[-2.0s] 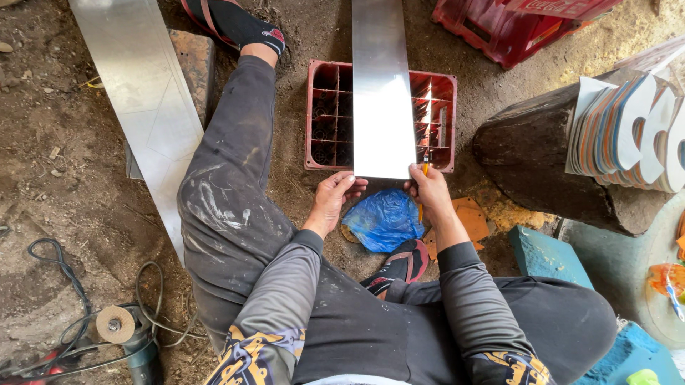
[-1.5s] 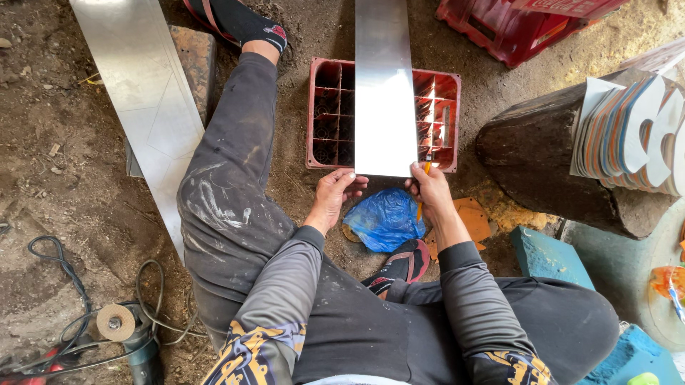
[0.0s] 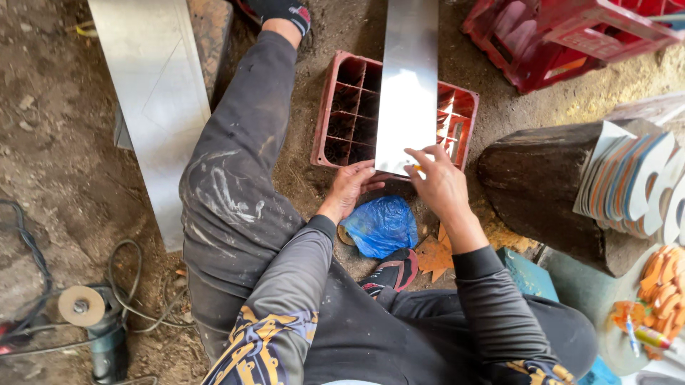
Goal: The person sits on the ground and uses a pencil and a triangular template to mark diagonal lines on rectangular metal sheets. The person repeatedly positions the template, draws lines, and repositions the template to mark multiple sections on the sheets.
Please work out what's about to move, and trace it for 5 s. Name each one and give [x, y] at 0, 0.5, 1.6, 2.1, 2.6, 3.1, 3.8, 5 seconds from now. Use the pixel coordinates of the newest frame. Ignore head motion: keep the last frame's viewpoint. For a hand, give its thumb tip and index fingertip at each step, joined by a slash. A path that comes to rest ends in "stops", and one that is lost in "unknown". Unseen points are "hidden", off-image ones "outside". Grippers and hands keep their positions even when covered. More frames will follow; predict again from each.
shiny rectangular metal sheet: [410, 75] [398, 78] [406, 76] [406, 75] [424, 64] [455, 103] [451, 129] [456, 172]
shiny rectangular metal sheet: hidden hidden hidden hidden [388, 87] [403, 71] [386, 108] [366, 123]
yellow pencil: [418, 171] [436, 137] [447, 147] [449, 146] [473, 129] [497, 185] [479, 215] [456, 233]
left hand: [372, 170]/[381, 162] [374, 170]/[381, 161] [378, 173]/[378, 149] [380, 171]/[373, 152] [381, 173]/[370, 149] [365, 154]/[358, 142] [346, 215]/[345, 217] [337, 208]/[331, 210]
right hand: [407, 173]/[409, 154] [420, 139]/[433, 127] [437, 142]/[438, 150] [442, 148]/[444, 154] [471, 130]/[472, 142] [491, 174]/[490, 193] [482, 208]/[475, 218] [464, 224]/[450, 232]

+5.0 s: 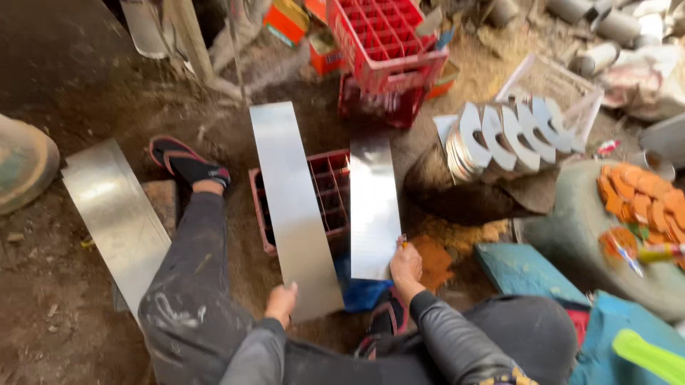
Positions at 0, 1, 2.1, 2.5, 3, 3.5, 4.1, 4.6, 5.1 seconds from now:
shiny rectangular metal sheet: [374, 201] [373, 171] [378, 176] [389, 174] [386, 175] [374, 171] [387, 173] [391, 169] [393, 170]
shiny rectangular metal sheet: [292, 203] [296, 188] [299, 181] stops
yellow pencil: [404, 245] [397, 213] [391, 237] [411, 226] [410, 235] [403, 213] [412, 229] [422, 228] [424, 227]
left hand: [301, 274]/[301, 279] [286, 267]/[284, 272] [294, 261]/[295, 265] [292, 263]/[293, 266] [292, 260]/[294, 263] [292, 259]/[294, 263] stops
right hand: [401, 235]/[401, 248] [393, 208]/[397, 220] [388, 228]/[390, 237] [407, 220]/[410, 230] [405, 228]/[411, 237] [398, 208]/[403, 218] [407, 220]/[412, 233] [415, 220]/[419, 235] [418, 219]/[422, 231]

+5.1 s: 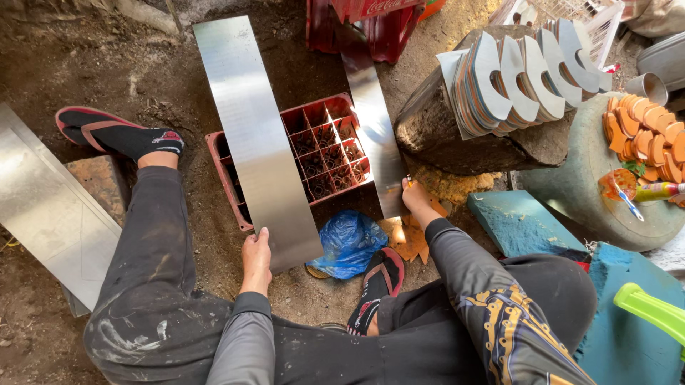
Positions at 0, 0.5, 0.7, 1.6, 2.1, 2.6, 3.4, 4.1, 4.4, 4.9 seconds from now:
shiny rectangular metal sheet: [256, 139] [255, 140] [251, 137] [252, 136] [251, 137] [247, 135] [248, 149] [249, 158] [246, 152] [234, 145]
yellow pencil: [409, 183] [414, 184] [424, 176] [435, 259] [430, 247] [467, 232] [524, 186] [331, 247] [321, 233] [310, 225]
orange triangular template: [415, 230] [415, 230] [415, 230] [415, 230] [426, 239] [438, 243] [484, 254] [261, 350] [258, 314] [225, 296]
orange triangular template: [408, 242] [408, 242] [408, 242] [408, 242] [408, 242] [418, 228] [415, 220] stops
left hand: [263, 229]/[266, 234] [263, 228]/[266, 232] [267, 231]/[268, 232] [265, 232]/[262, 234] [267, 233]/[264, 236] [268, 234]/[264, 235] [256, 232]/[251, 234] [271, 262]/[272, 260] [270, 252]/[276, 252] [273, 258]/[270, 257]
right hand: [403, 175]/[406, 187] [410, 176]/[415, 184] [420, 170]/[424, 178] [424, 229]/[425, 233] [432, 220]/[433, 227] [459, 212]/[463, 214] [503, 183]/[508, 179] [321, 255]/[319, 245] [313, 240]/[316, 232] [302, 229]/[306, 222]

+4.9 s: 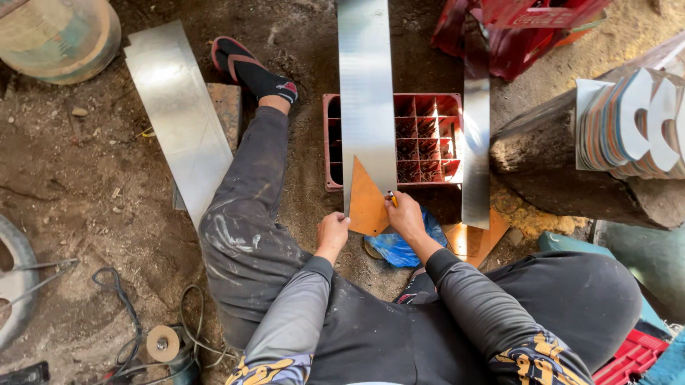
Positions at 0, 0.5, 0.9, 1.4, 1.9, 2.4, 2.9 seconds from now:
yellow pencil: [393, 199] [378, 196] stops
left hand: [347, 218]/[342, 217] [350, 218]/[344, 204] [349, 218]/[343, 191] stops
right hand: [386, 200]/[390, 195] [370, 207]/[379, 186] [369, 205]/[376, 184] stops

